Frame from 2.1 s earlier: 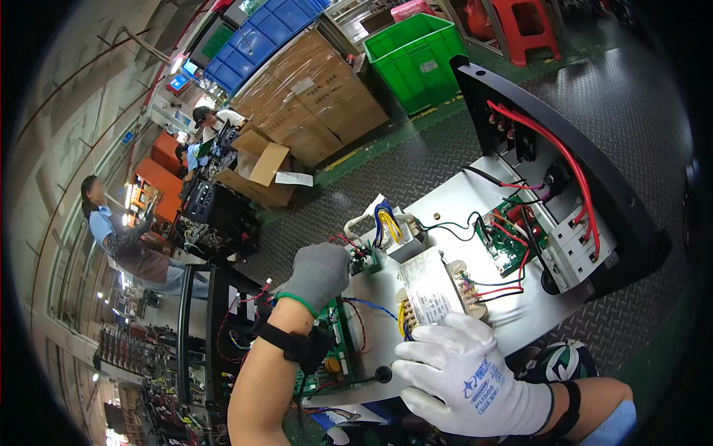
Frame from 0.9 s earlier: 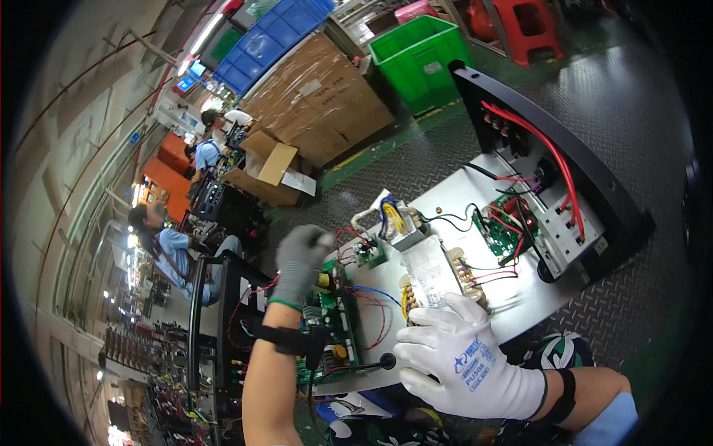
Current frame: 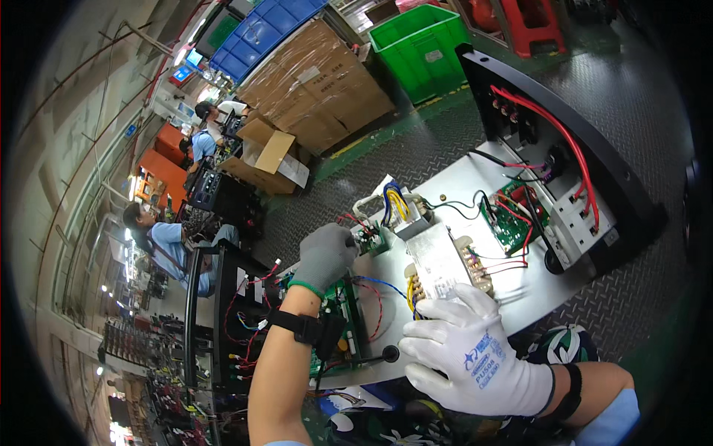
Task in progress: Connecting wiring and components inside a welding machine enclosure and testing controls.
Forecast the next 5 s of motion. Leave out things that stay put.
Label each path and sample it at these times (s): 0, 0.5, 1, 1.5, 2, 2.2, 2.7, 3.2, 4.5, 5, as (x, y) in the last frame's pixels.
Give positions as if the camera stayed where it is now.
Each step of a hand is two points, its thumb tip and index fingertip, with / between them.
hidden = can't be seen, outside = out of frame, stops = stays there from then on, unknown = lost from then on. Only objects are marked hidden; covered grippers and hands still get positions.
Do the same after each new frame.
black-sleeved red lead with white plug: (359, 361) (359, 361) (359, 361) (359, 361) (353, 351) (335, 364) (378, 306) (386, 305) (376, 304) (371, 308)
left hand: (356, 252)/(348, 248) (351, 246)/(340, 248) (328, 251)/(321, 243) (332, 381)/(319, 367) (318, 372)/(320, 356) (309, 378)/(299, 359) (287, 339)/(278, 323) (319, 335)/(312, 317) (326, 344)/(319, 329) (329, 346)/(322, 330)
right hand: (415, 367)/(414, 350) (413, 373)/(412, 356) (431, 322)/(421, 298) (445, 312)/(432, 297) (350, 361)/(349, 348) (321, 370)/(334, 374) (341, 290)/(352, 290) (352, 288)/(362, 282) (360, 277)/(367, 270) (353, 275)/(361, 270)

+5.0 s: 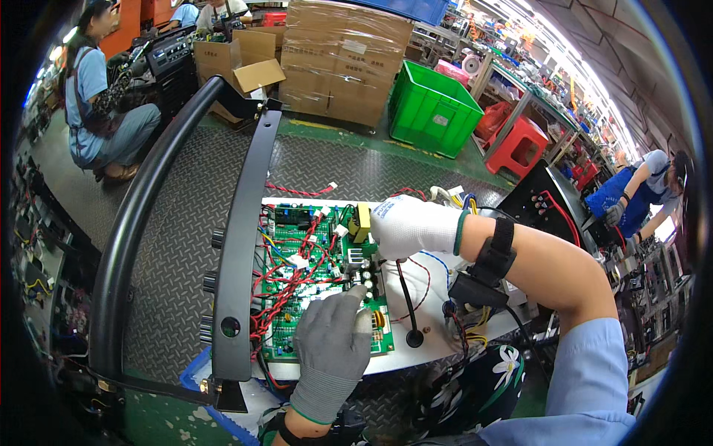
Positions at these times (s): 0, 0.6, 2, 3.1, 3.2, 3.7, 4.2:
twisted blue, red and black wire bundle: (460, 334) (460, 334) (449, 349) (429, 279) (423, 274) (395, 246) (427, 262)
left hand: (360, 316)/(359, 292) (358, 315)/(359, 293) (398, 351)/(407, 333) (371, 280)/(370, 263) (370, 269)/(372, 248) (373, 241)/(375, 228) (363, 208)/(351, 202)
right hand: (391, 244)/(393, 243) (384, 249)/(394, 245) (439, 383)/(436, 360) (425, 264)/(422, 262) (418, 258)/(414, 257) (394, 253)/(393, 254) (412, 204)/(408, 201)

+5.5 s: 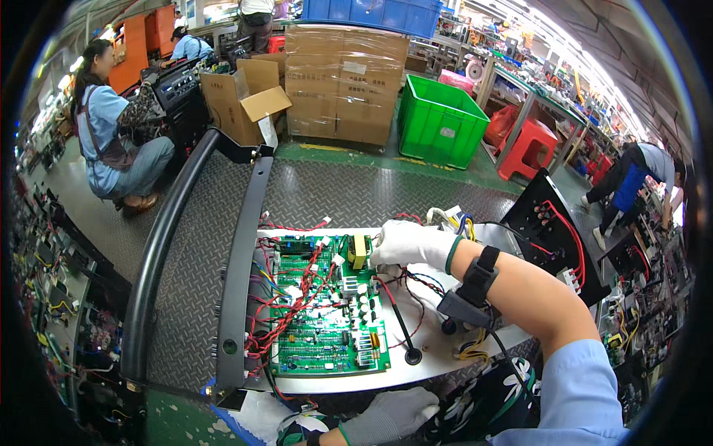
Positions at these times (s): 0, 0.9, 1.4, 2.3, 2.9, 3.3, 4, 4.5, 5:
yellow and blue transformer wire bundle: (472, 350) (472, 350) (466, 342) (447, 355) (460, 323) (441, 361) (446, 321) stops
left hand: (437, 413)/(437, 407) (412, 394)/(402, 385) (407, 382)/(385, 378) (404, 381)/(402, 376) (428, 389)/(424, 374) (425, 382)/(414, 362) (402, 376)/(404, 374) (370, 370)/(381, 364) (375, 370)/(383, 365)
right hand: (370, 262)/(387, 265) (375, 254)/(381, 238) (471, 375)/(475, 351) (422, 371)/(417, 352) (460, 352)/(446, 341) (427, 382)/(428, 371) (388, 337)/(397, 344) (388, 336)/(401, 343) (389, 333)/(386, 337)

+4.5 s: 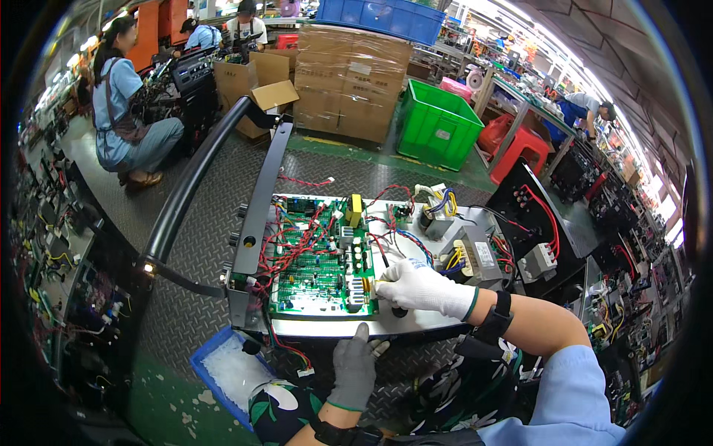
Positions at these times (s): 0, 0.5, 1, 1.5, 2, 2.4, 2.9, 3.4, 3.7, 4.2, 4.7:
long thick black cable: (490, 212) (490, 212) (490, 212) (494, 203) (497, 192) (484, 270) (463, 274) (459, 298) (464, 295) (439, 290) (435, 293)
left hand: (360, 327)/(369, 325) (365, 326)/(372, 327) (362, 327)/(370, 326) (352, 335)/(354, 332) (412, 342)/(413, 340) (332, 313)/(346, 287) (349, 323)/(339, 307) (355, 339)/(354, 350) (353, 334)/(362, 351) (375, 337)/(384, 350) (359, 331)/(375, 339)
right hand: (378, 290)/(389, 300) (379, 289)/(376, 295) (370, 292)/(376, 300) (456, 235)/(453, 217) (506, 206)/(502, 202) (403, 299)/(402, 288) (419, 308)/(414, 293) (377, 349)/(376, 337) (370, 343)/(372, 336) (382, 291)/(384, 282) (372, 291)/(381, 283)

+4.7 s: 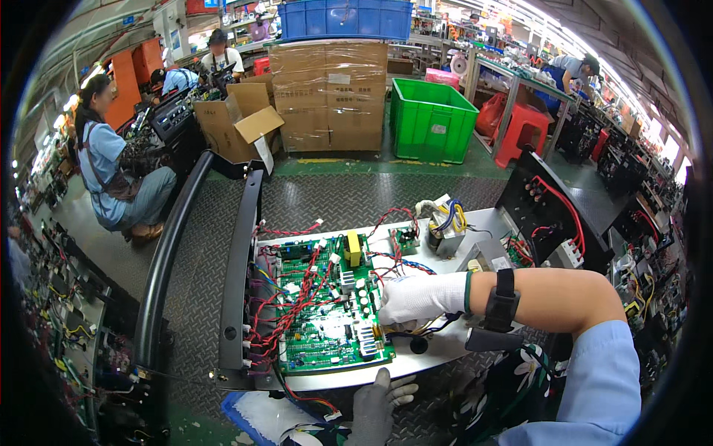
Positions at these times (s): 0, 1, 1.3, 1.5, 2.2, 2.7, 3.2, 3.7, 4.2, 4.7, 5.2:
long thick black cable: (457, 317) (484, 286) stops
multicolored wire harness with white plug: (314, 400) (314, 400) (309, 403) (317, 397) (344, 405) (298, 404) (265, 368) (238, 364) (229, 364) (240, 367) (245, 360)
left hand: (380, 371)/(399, 373) (277, 384)/(272, 382) (278, 384)/(274, 381) (287, 384)/(285, 376) (327, 414)/(314, 390) (315, 420)/(321, 397) (266, 357)/(256, 355) (227, 362)/(233, 357) (225, 359)/(218, 353) (248, 354)/(239, 352) (253, 345)/(241, 338)
right hand: (388, 328)/(397, 316) (435, 429)/(420, 415) (393, 430)/(372, 400) (336, 421)/(328, 399) (368, 411)/(365, 414) (360, 406)/(353, 416) (393, 445)/(368, 435) outside outside (502, 441)/(479, 439) (504, 395)/(478, 395)

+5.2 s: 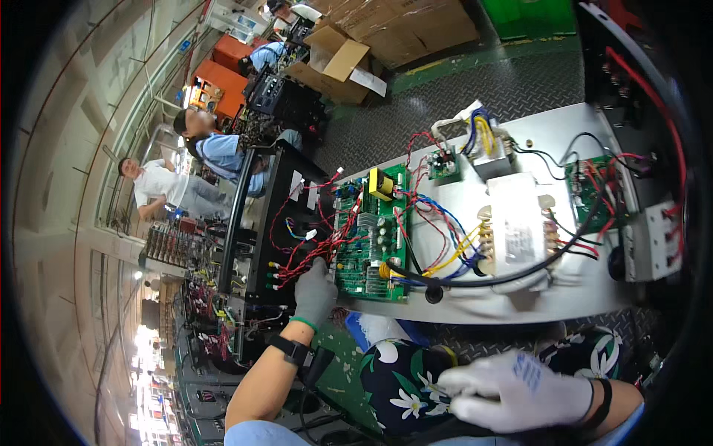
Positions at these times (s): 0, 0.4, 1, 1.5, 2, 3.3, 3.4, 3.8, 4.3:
open welding machine chassis: (451, 223) (451, 223) (471, 220) (459, 244) stops
multicolored wire harness with white plug: (330, 284) (326, 303) (326, 303) (326, 303) (326, 303) (326, 303) (326, 303) hidden hidden
dark red twisted lead with plug: hidden hidden hidden (322, 336) (335, 301) (343, 318) (344, 317) (342, 318) (347, 310)
left hand: (329, 274)/(323, 268) (342, 334)/(328, 307) (309, 279)/(304, 277) (306, 332)/(297, 323) (330, 277)/(319, 261) (341, 333)/(343, 318) (341, 330)/(343, 316) (326, 269)/(327, 263) (339, 295)/(340, 288)
right hand: (458, 408)/(449, 386) (626, 377)/(627, 338) (665, 249)/(665, 215) (663, 333)/(671, 315) (336, 421)/(338, 416) (350, 330)/(350, 336) (350, 330)/(348, 335) (337, 368)/(337, 360) (333, 388)/(333, 377)

